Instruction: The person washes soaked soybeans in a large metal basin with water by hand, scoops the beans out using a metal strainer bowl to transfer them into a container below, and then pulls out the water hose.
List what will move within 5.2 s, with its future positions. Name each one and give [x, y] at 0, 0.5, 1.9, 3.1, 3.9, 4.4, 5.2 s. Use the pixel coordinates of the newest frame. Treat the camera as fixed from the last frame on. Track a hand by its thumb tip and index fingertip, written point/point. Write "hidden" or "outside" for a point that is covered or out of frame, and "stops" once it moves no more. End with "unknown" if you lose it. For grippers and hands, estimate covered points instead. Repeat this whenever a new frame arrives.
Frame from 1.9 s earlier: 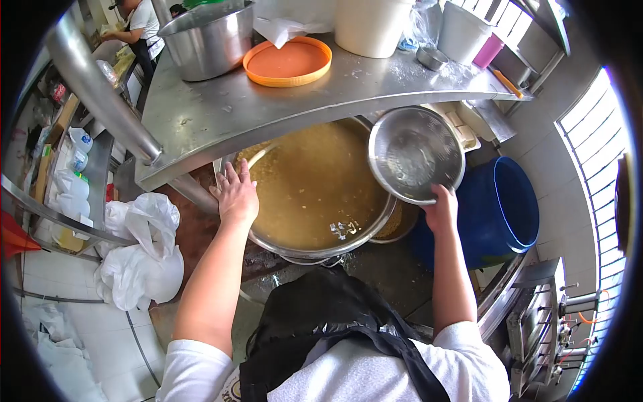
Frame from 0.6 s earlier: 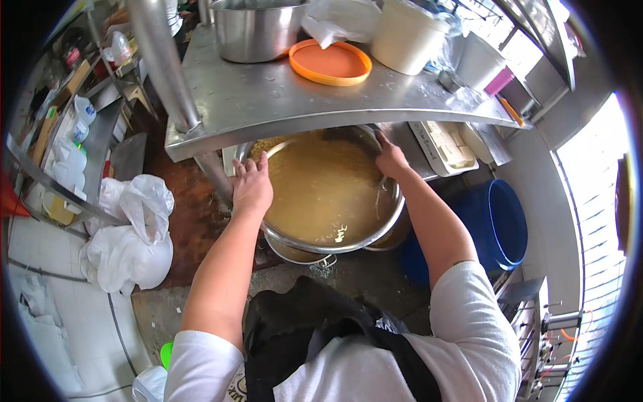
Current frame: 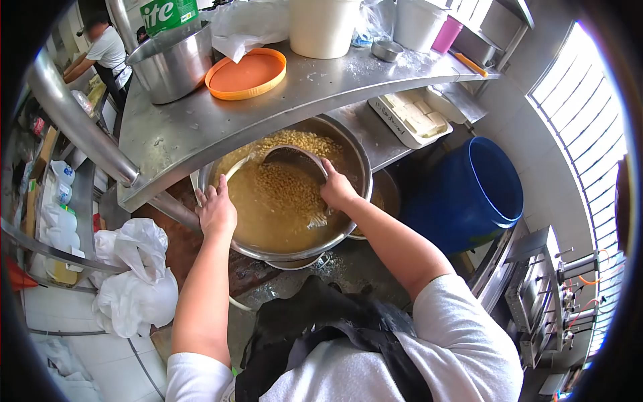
metal strainer bowl: [292, 181] [265, 196] [300, 178] [301, 172] [417, 193] [394, 192] [405, 193]
right hand: [329, 187]/[326, 159] [303, 199]/[302, 175] [329, 203]/[326, 192] [331, 200]/[330, 187] [427, 222]/[425, 214] [402, 198]/[412, 194] [409, 203]/[415, 202]

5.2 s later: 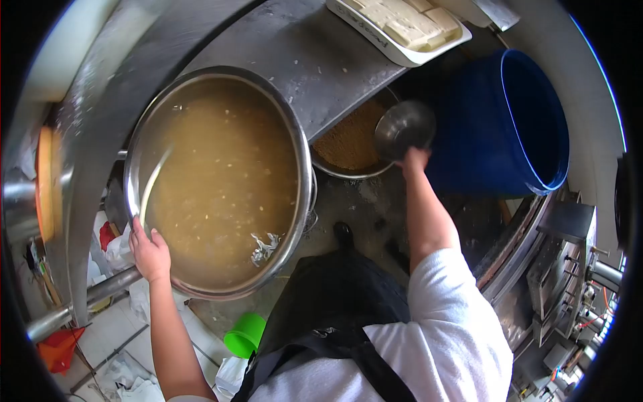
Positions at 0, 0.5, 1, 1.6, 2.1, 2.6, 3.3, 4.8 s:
metal strainer bowl: [405, 131] [422, 157] [199, 155] [191, 134] [209, 148] [189, 193] [195, 216] [227, 198]
cream water hose: [151, 186] [144, 201] [139, 211] [138, 212] [138, 210] [137, 210] [138, 212] [139, 206]
right hand: [411, 146]/[420, 141] [442, 194]/[437, 181] [248, 157]/[232, 94] [213, 138]/[177, 111] [241, 141]/[220, 100] [226, 189]/[213, 149] [223, 215]/[218, 196] [237, 219]/[239, 209]

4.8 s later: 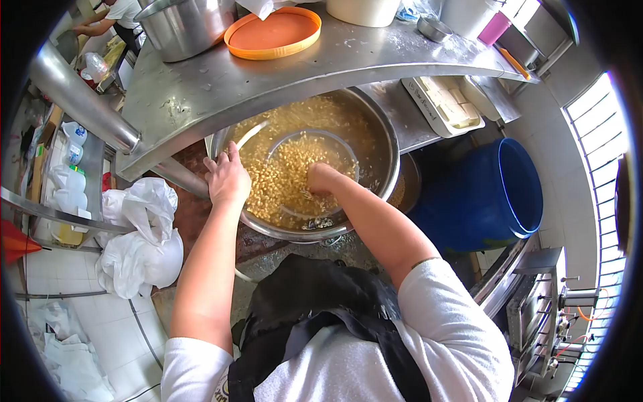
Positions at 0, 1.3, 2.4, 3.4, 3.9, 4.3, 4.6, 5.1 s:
metal strainer bowl: [312, 173] [309, 171] [315, 154] [326, 144] [376, 132] [414, 123] [433, 127] [409, 127]
cream water hose: [250, 135] [246, 136] [240, 139] [244, 134] [241, 135] [243, 134] [252, 135] [220, 187]
left hand: [238, 169]/[230, 143] [237, 168]/[228, 143] [233, 167]/[225, 145] [235, 168]/[225, 145] [233, 166]/[224, 145] [232, 165]/[224, 146] [235, 173]/[229, 149] [211, 228]/[202, 210]
right hand: [316, 191]/[315, 187] [334, 146]/[337, 137] [340, 172]/[338, 128] [352, 166]/[369, 133] [393, 166]/[416, 147] [419, 158]/[418, 150] [436, 154]/[429, 153] [418, 148]/[412, 154]

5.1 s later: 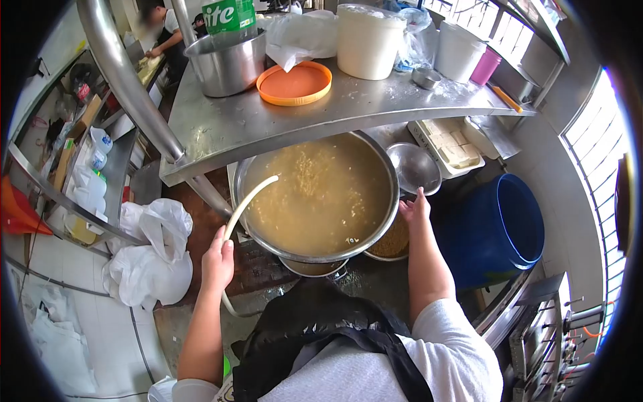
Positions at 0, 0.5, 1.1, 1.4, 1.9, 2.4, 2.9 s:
metal strainer bowl: [412, 169] [399, 149] stops
cream water hose: [241, 208] [243, 240] [219, 251] [240, 247] [294, 282] [337, 360] outside
left hand: [229, 242]/[223, 226] [223, 281]/[218, 268] [202, 289]/[201, 288] [213, 282]/[215, 286] [253, 298]/[249, 302] [305, 371]/[291, 366] outside
right hand: [418, 187]/[413, 193] [317, 203]/[318, 189] [245, 234]/[250, 229] [294, 225]/[303, 211] [330, 235]/[342, 221] [388, 317]/[389, 315] [406, 377]/[405, 376]

